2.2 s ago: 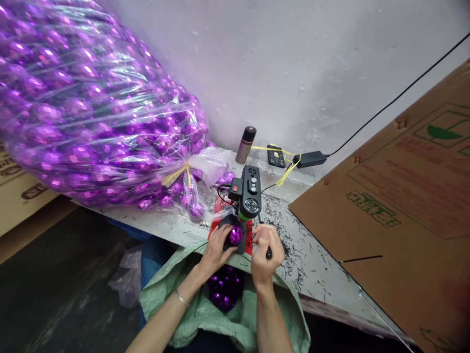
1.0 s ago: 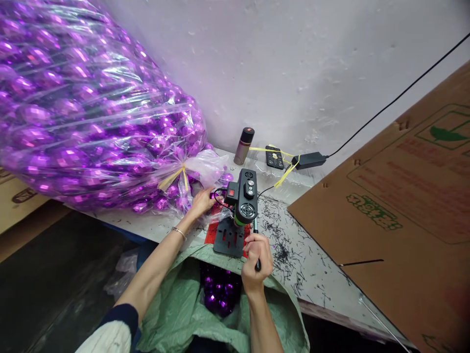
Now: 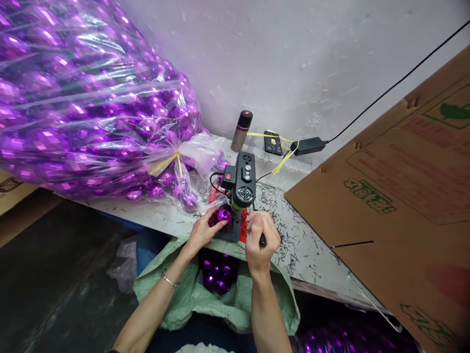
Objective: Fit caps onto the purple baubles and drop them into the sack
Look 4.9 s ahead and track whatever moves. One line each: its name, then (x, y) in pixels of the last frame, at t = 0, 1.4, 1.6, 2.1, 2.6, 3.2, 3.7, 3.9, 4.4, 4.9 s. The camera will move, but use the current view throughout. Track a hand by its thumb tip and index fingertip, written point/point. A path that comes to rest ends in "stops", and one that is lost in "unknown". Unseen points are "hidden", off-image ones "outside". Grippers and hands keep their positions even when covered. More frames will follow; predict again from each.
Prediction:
shiny purple bauble: (223, 216) (229, 215) (229, 216) (229, 216) (230, 218) (220, 274) hidden hidden hidden hidden
shiny purple bauble: hidden hidden hidden hidden hidden hidden (215, 185) (201, 201) (220, 218) (227, 219)
press lever with black grip: (262, 239) (255, 246) (249, 248) (248, 248) (246, 249) (253, 247) (254, 246) (257, 244) stops
left hand: (226, 221)/(221, 209) (230, 223)/(228, 209) (231, 223)/(228, 209) (231, 223)/(228, 208) (230, 221)/(228, 208) (216, 193)/(220, 187) (220, 190)/(217, 180) (205, 207)/(200, 192) (226, 223)/(219, 205) (232, 223)/(229, 209)
right hand: (256, 218)/(246, 232) (251, 228)/(241, 237) (248, 232)/(238, 238) (248, 235)/(238, 239) (247, 236)/(236, 241) (252, 229)/(241, 240) (252, 228)/(241, 239) (253, 225)/(243, 238) stops

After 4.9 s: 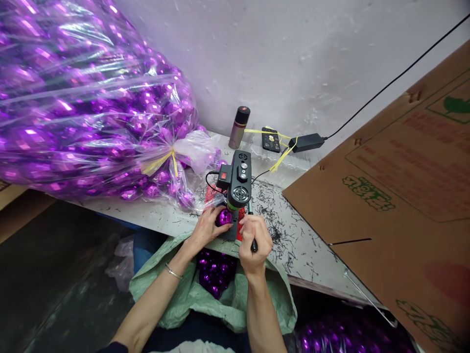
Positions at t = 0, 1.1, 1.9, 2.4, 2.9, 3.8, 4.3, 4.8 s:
shiny purple bauble: (225, 218) (227, 217) (225, 239) hidden hidden hidden hidden hidden
shiny purple bauble: hidden hidden hidden hidden hidden (219, 211) (228, 215) (228, 217)
left hand: (230, 222)/(226, 207) (233, 224)/(226, 208) (220, 247)/(219, 223) (206, 166)/(209, 163) unknown
right hand: (249, 225)/(239, 235) (244, 237)/(234, 240) (248, 227)/(237, 237) (246, 232)/(236, 241) (248, 228)/(238, 239) (250, 225)/(239, 235) (250, 226)/(238, 234) (244, 234)/(235, 238)

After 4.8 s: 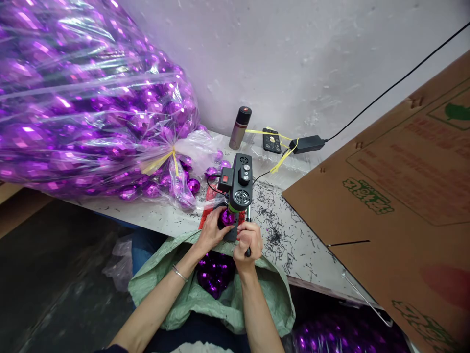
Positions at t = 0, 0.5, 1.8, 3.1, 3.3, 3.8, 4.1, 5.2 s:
shiny purple bauble: (193, 186) (193, 186) (198, 184) (225, 213) (226, 217) stops
press lever with black grip: (248, 250) (246, 251) (254, 247) (260, 244) (260, 245) (258, 245) (257, 247) (247, 250)
left hand: (232, 225)/(226, 208) (231, 223)/(226, 208) (202, 192)/(197, 179) (228, 222)/(223, 205) (228, 227)/(224, 209) stops
right hand: (245, 236)/(236, 240) (246, 237)/(236, 241) (251, 228)/(241, 239) (254, 223)/(244, 234) (254, 224)/(242, 234) (252, 225)/(243, 235) (252, 226)/(242, 237) (245, 237)/(235, 241)

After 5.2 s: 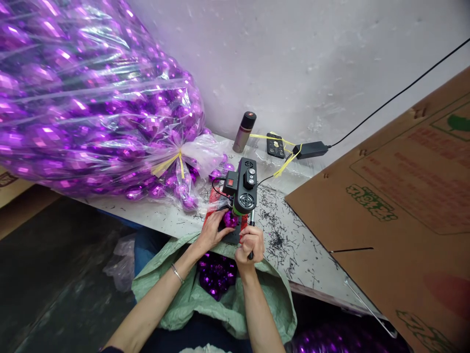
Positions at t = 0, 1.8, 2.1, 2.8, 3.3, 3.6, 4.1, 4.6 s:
shiny purple bauble: (216, 176) (213, 181) (197, 215) (228, 218) (231, 220) (232, 219) (230, 222) (220, 249)
press lever with black grip: (250, 253) (256, 250) (259, 250) (257, 250) (252, 252) (250, 254) (246, 253) (260, 249)
left hand: (233, 229)/(229, 210) (218, 183)/(216, 173) (193, 214)/(194, 205) (231, 225)/(223, 212) (234, 226)/(226, 211) (234, 226)/(226, 212) (234, 226)/(227, 212) (227, 260)/(220, 230)
right hand: (249, 240)/(239, 243) (255, 232)/(243, 243) (257, 230)/(244, 240) (255, 231)/(244, 242) (251, 236)/(241, 242) (249, 240)/(239, 242) (247, 240)/(237, 244) (258, 228)/(246, 239)

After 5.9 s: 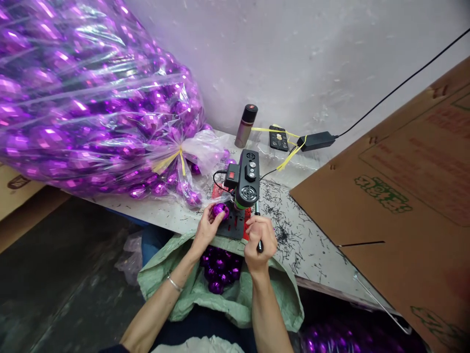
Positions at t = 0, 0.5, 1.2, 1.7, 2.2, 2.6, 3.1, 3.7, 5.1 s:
shiny purple bauble: (220, 211) (234, 215) (234, 214) (234, 215) (236, 216) (226, 257) hidden hidden hidden
shiny purple bauble: hidden hidden hidden hidden hidden hidden hidden (206, 213) (233, 214)
left hand: (224, 211)/(217, 203) (235, 220)/(229, 206) (236, 220)/(230, 206) (237, 220)/(230, 206) (237, 222)/(232, 207) (221, 248)/(220, 227) (205, 171)/(204, 164) (207, 212)/(207, 205) (236, 223)/(232, 208)
right hand: (255, 226)/(246, 237) (255, 227)/(244, 235) (252, 232)/(241, 236) (251, 235)/(240, 236) (258, 226)/(246, 234) (254, 231)/(243, 239) (254, 230)/(243, 239) (256, 225)/(246, 236) (252, 231)/(241, 236)

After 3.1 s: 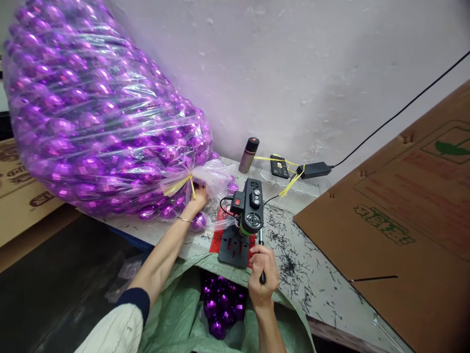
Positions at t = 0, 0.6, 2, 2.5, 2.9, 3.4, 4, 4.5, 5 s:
shiny purple bauble: hidden (213, 237) (240, 240) (239, 240) (238, 241) (234, 246) (223, 288) hidden hidden
shiny purple bauble: hidden (205, 208) (205, 208) (205, 208) (205, 208) (205, 208) (206, 208) (211, 223) (236, 238)
press lever with black grip: (262, 277) (268, 273) (261, 276) (259, 277) (258, 276) (275, 264) (263, 274) (266, 272) (267, 272)
left hand: (211, 194)/(211, 187) (213, 236)/(212, 228) (241, 249)/(236, 232) (239, 247)/(237, 232) (241, 248)/(237, 232) (239, 253)/(234, 235) (210, 201)/(206, 203) (218, 227)/(212, 212) (239, 246)/(236, 229)
right hand: (260, 257)/(250, 267) (263, 251)/(253, 263) (258, 258)/(247, 263) (258, 261)/(247, 263) (256, 261)/(246, 262) (268, 245)/(258, 259) (261, 255)/(250, 265) (262, 252)/(251, 263) (263, 251)/(252, 261)

